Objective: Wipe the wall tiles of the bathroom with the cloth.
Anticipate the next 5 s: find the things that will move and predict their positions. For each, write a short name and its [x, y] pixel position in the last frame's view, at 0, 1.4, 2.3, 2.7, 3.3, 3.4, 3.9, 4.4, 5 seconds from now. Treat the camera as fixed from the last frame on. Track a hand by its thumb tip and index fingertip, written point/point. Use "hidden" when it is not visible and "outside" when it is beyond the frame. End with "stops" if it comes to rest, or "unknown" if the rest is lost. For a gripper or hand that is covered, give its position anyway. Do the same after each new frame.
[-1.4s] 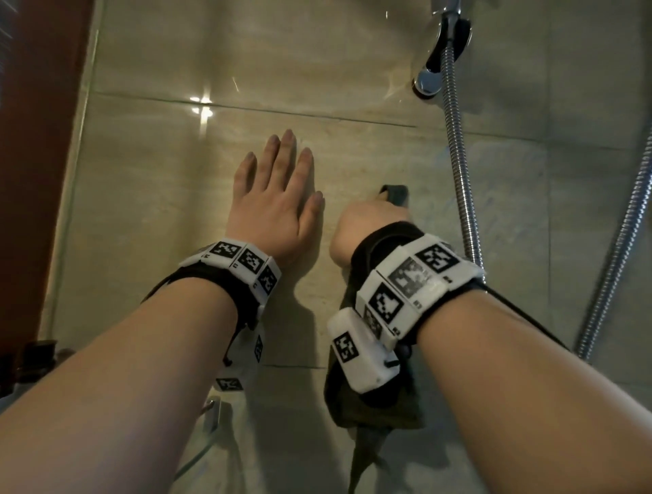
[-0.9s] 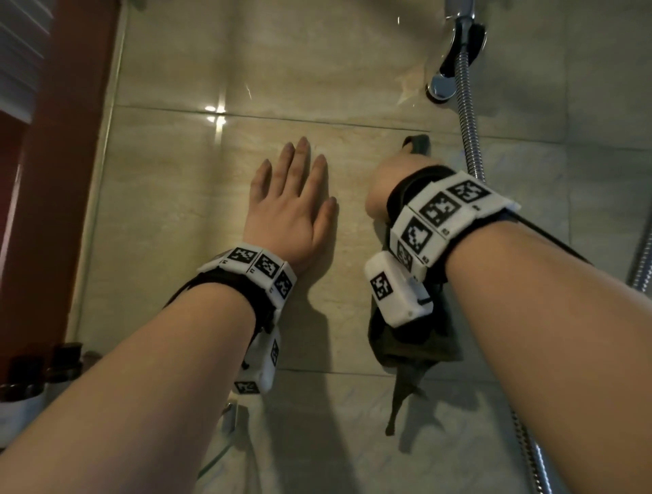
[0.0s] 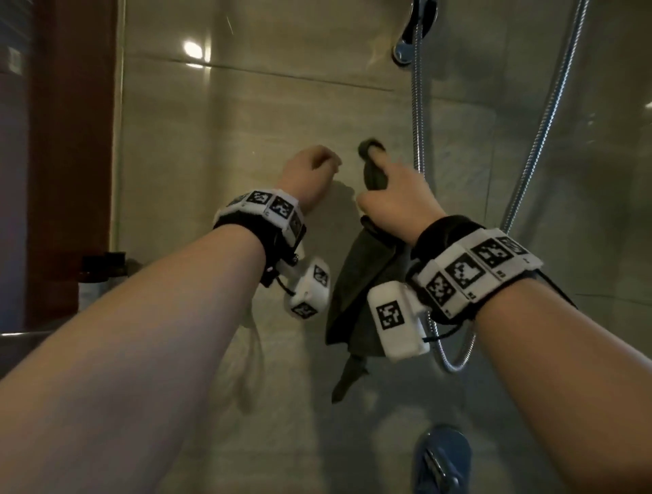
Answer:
dark green cloth: [363, 275] [487, 238] [486, 233] [463, 265] [448, 304] [450, 304] [447, 304] [454, 291] [448, 302]
left hand: [331, 159]/[340, 164] [449, 146]/[447, 147] [462, 172]/[466, 167] [367, 150]/[353, 121] [367, 163]/[356, 129] [368, 163]/[356, 129] [377, 164]/[352, 132] stops
right hand: [363, 196]/[368, 149] [554, 163]/[532, 163] [514, 140]/[507, 132] [451, 186]/[449, 151] [433, 228]/[424, 197] [442, 227]/[438, 197] [443, 230]/[441, 200] [453, 222]/[454, 188] [447, 244]/[463, 208]

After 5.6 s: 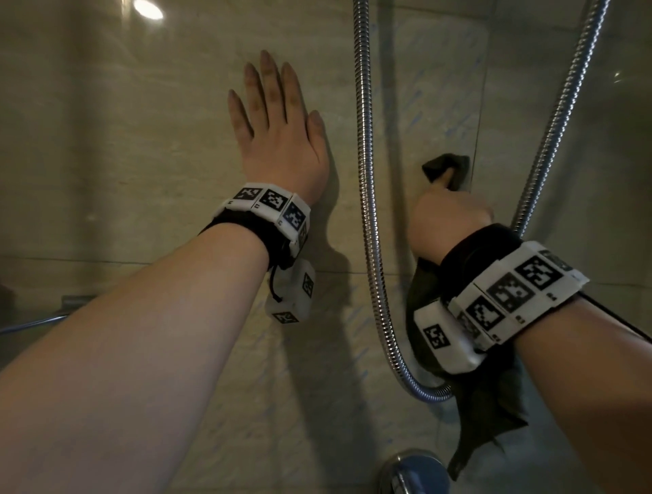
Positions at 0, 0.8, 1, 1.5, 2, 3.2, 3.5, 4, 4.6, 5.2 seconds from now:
dark green cloth: [424, 290] [416, 285] [421, 269] [428, 274] [423, 280] [410, 286] [406, 273] [394, 268] [439, 367] [446, 365]
left hand: [312, 112]/[282, 63] [313, 112]/[281, 64] [312, 111]/[282, 63] [312, 111]/[281, 64] [312, 112]/[282, 64] [313, 111]/[282, 64] [310, 93]/[280, 53] [306, 91]/[283, 40] stops
right hand: [423, 217]/[449, 163] [414, 208]/[433, 176] [426, 188]/[444, 128] [436, 196]/[455, 144] [426, 193]/[440, 140] [397, 191]/[382, 151] [404, 179]/[399, 126] [379, 174]/[367, 134] [349, 194]/[340, 173] [363, 197]/[361, 172]

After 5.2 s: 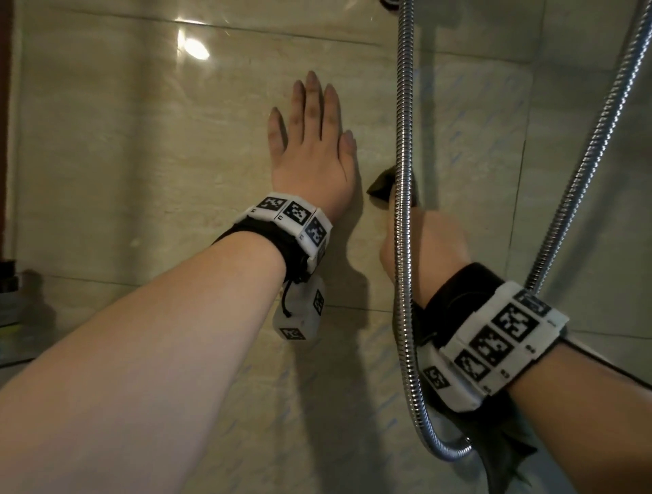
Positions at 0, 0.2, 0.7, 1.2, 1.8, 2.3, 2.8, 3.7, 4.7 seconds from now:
dark green cloth: [489, 423] [470, 397] [489, 391] [473, 368] [463, 380] [472, 343] [453, 317] [462, 291] [469, 318]
left hand: [343, 129]/[325, 84] [344, 130]/[326, 83] [345, 136]/[327, 88] [341, 112]/[326, 56] [341, 110]/[328, 68] [352, 80]/[339, 34] [343, 79]/[339, 32] [344, 79]/[338, 32] [386, 130]/[377, 79]
right hand: [398, 233]/[397, 208] [388, 202]/[383, 177] [420, 194]/[428, 144] [386, 174]/[379, 164] [373, 182]/[371, 167] [419, 163]/[424, 122] [401, 122]/[403, 119] [423, 110]/[435, 70] [464, 220]/[463, 172]

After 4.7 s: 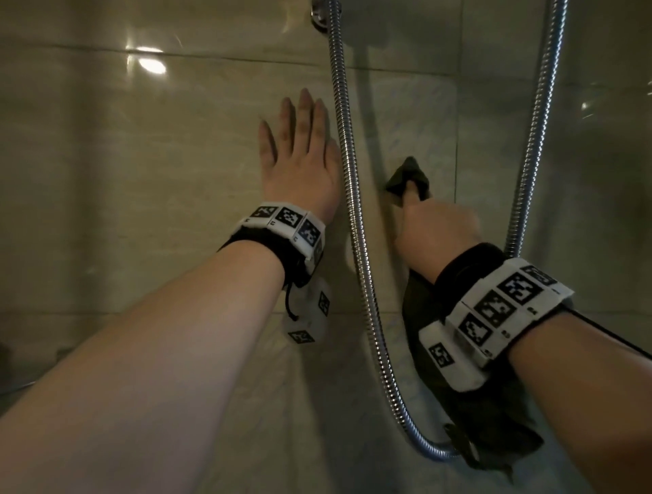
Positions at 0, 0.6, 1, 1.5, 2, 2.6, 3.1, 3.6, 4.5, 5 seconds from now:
dark green cloth: [423, 311] [394, 299] [424, 298] [468, 375] [413, 311] [486, 341] [484, 349] [482, 343] [454, 378] [465, 349]
right hand: [409, 221]/[406, 176] [376, 213]/[371, 168] [418, 221]/[429, 172] [409, 211]/[405, 161] [402, 233]/[417, 183] [439, 191]/[448, 134] [433, 195]/[430, 143] [433, 186]/[442, 136] [392, 211]/[392, 169] [420, 189]/[431, 141]

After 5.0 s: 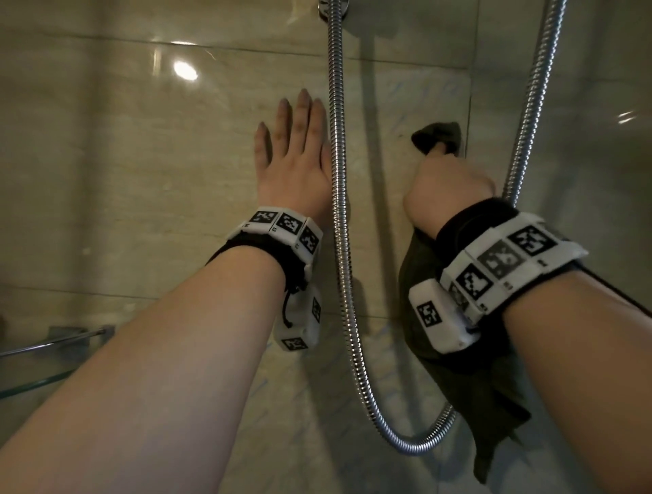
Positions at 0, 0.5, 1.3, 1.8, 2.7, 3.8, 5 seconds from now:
dark green cloth: [464, 365] [469, 349] [456, 359] [464, 339] [457, 317] [439, 287] [404, 324]
right hand: [423, 187]/[438, 137] [432, 180]/[444, 124] [384, 191]/[375, 143] [406, 164]/[407, 132] [400, 140]/[405, 110] [395, 126]/[408, 84] [371, 158]/[391, 136]

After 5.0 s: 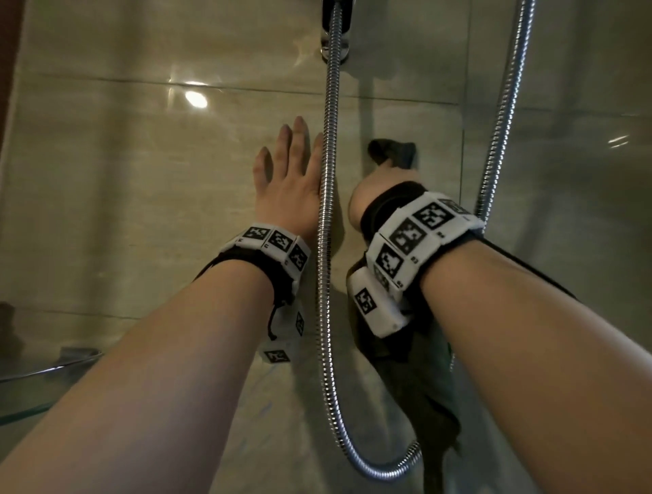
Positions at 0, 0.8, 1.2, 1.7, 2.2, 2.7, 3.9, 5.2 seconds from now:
dark green cloth: [405, 346] [409, 385] [372, 316] [355, 368] outside outside outside outside
left hand: [328, 175]/[318, 129] [345, 182]/[318, 135] [308, 223]/[318, 178] [272, 237]/[285, 227] [176, 358]/[208, 368] outside outside outside
right hand: [371, 186]/[390, 165] [353, 215]/[352, 204] [375, 227]/[367, 178] [326, 232]/[326, 243] [196, 453]/[193, 451] outside outside outside

